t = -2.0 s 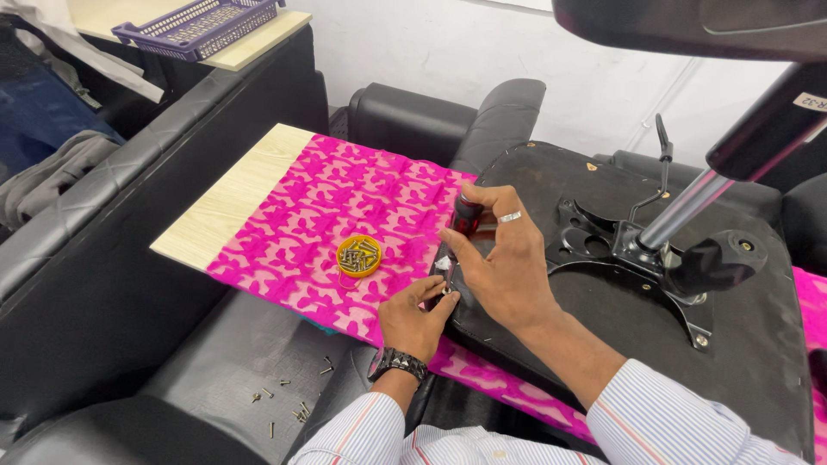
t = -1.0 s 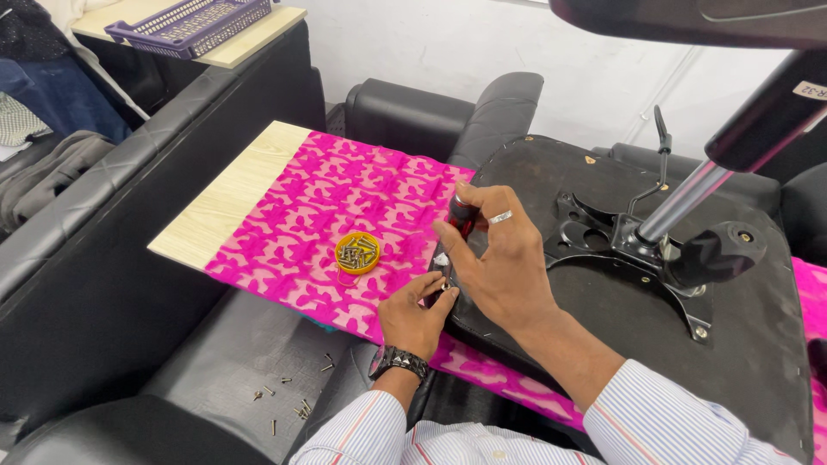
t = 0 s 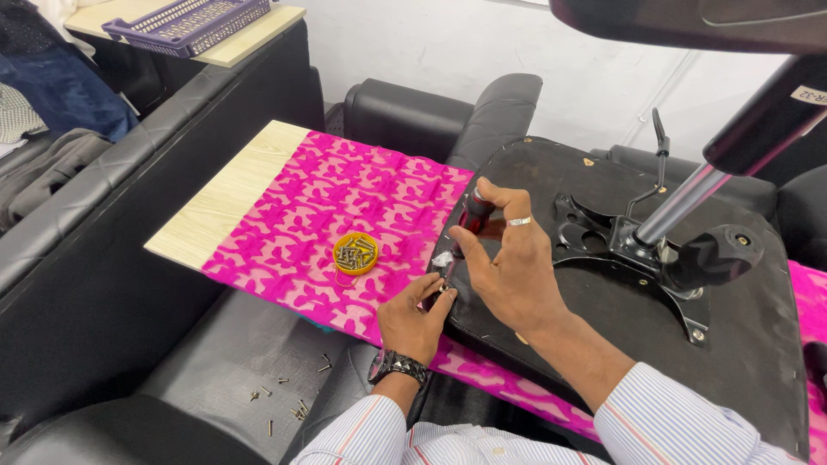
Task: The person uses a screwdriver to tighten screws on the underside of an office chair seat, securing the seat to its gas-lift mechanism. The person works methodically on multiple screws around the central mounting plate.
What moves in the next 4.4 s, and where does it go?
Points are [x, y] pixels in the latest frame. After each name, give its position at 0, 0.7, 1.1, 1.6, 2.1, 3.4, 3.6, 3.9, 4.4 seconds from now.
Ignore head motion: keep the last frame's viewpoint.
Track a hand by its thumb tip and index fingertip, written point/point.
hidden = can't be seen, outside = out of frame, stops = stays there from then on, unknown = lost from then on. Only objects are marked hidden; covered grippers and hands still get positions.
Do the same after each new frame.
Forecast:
right hand: [454, 230]/[483, 187] [455, 227]/[477, 184] [454, 228]/[481, 185] [457, 230]/[477, 190] [452, 232]/[474, 192] [450, 224]/[467, 192] [445, 229]/[470, 197] [446, 226]/[467, 193] [440, 230]/[461, 199]

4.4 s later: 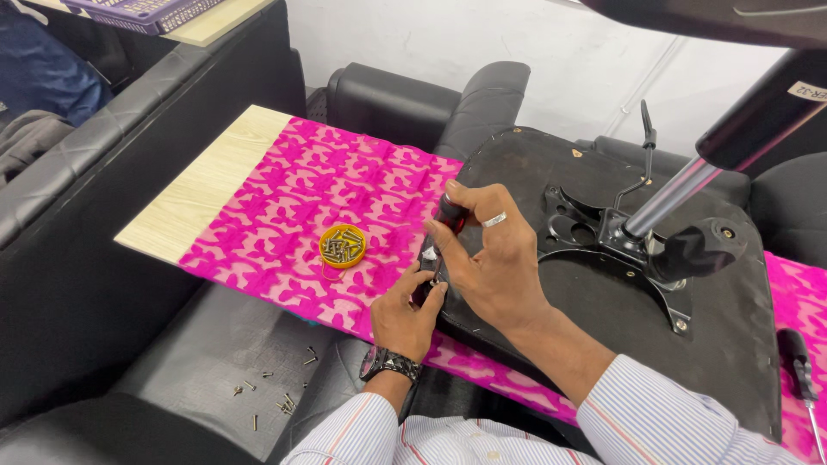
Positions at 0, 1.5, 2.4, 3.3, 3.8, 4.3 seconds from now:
right hand: [432, 224]/[455, 192] [451, 224]/[476, 187] [444, 215]/[470, 180] [449, 217]/[471, 180] [458, 216]/[484, 177] [439, 212]/[461, 172]

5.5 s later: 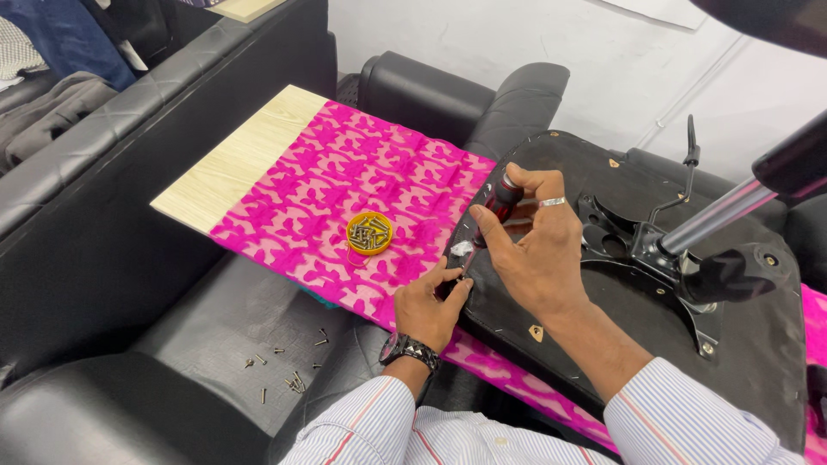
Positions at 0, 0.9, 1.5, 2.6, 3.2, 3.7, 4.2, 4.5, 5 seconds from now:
red and black screwdriver: [490, 220] [494, 223] [490, 223] [491, 222] [494, 220] [495, 223] [500, 229] stops
right hand: [479, 209]/[512, 176] [485, 212]/[518, 174] [480, 218]/[507, 179] [481, 207]/[507, 174] [488, 207]/[513, 177] [489, 207]/[517, 171] [494, 217]/[518, 179] [484, 224]/[515, 192] [488, 218]/[526, 182]

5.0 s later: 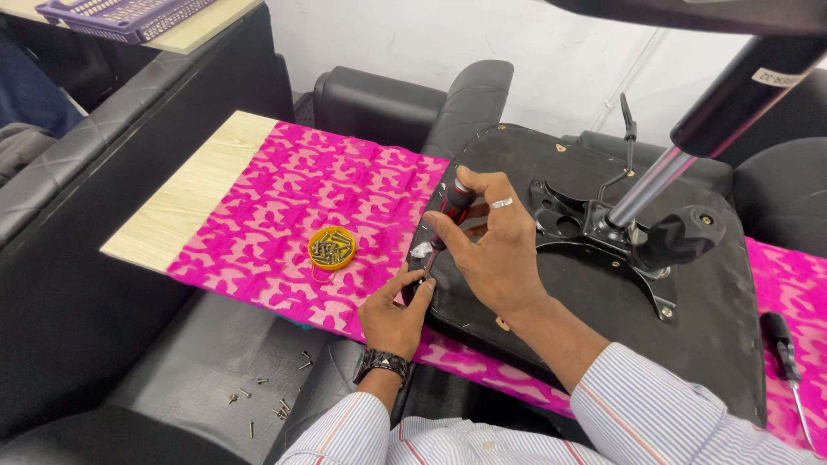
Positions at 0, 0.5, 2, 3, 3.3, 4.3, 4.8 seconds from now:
right hand: [429, 216]/[460, 176] [419, 224]/[437, 183] [442, 208]/[458, 166] [426, 205]/[446, 173] [429, 205]/[453, 171] [428, 207]/[447, 169] [429, 211]/[447, 177]

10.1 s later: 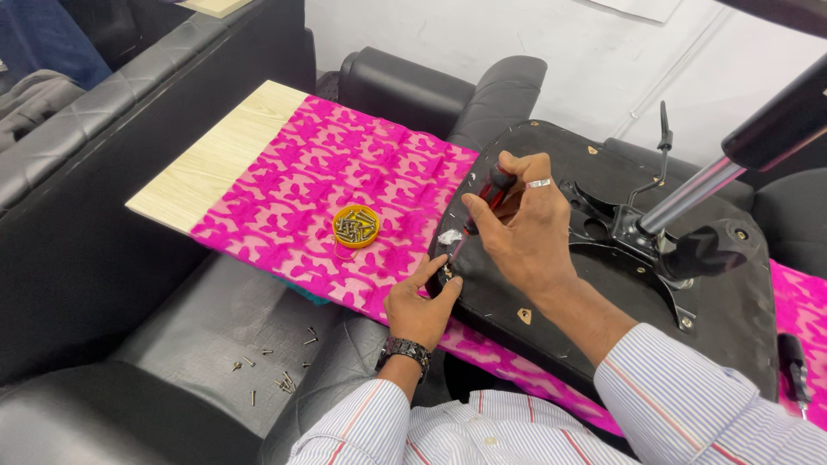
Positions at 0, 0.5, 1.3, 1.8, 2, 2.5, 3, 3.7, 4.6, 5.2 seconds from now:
red and black screwdriver: [481, 211] [470, 208] [477, 206] [486, 204] [518, 218] [523, 293] [518, 293] [596, 312] [660, 382] [620, 374]
small metal screw: hidden hidden hidden hidden hidden hidden hidden hidden [568, 324] [529, 304]
left hand: [458, 283]/[443, 256] [457, 281]/[443, 255] [456, 285]/[442, 259] [453, 280]/[439, 254] [419, 267]/[405, 252] [351, 223]/[338, 221] [356, 219]/[344, 224] [463, 262]/[452, 267] [567, 333]/[558, 331] [540, 311]/[534, 310]
right hand: [467, 197]/[504, 168] [463, 205]/[487, 168] [464, 199]/[497, 165] [486, 183]/[529, 147] [543, 192]/[579, 180] [525, 252]/[529, 247] [526, 255]/[528, 252] [562, 257]/[547, 252] [585, 317]/[574, 311] [577, 292]/[567, 297]

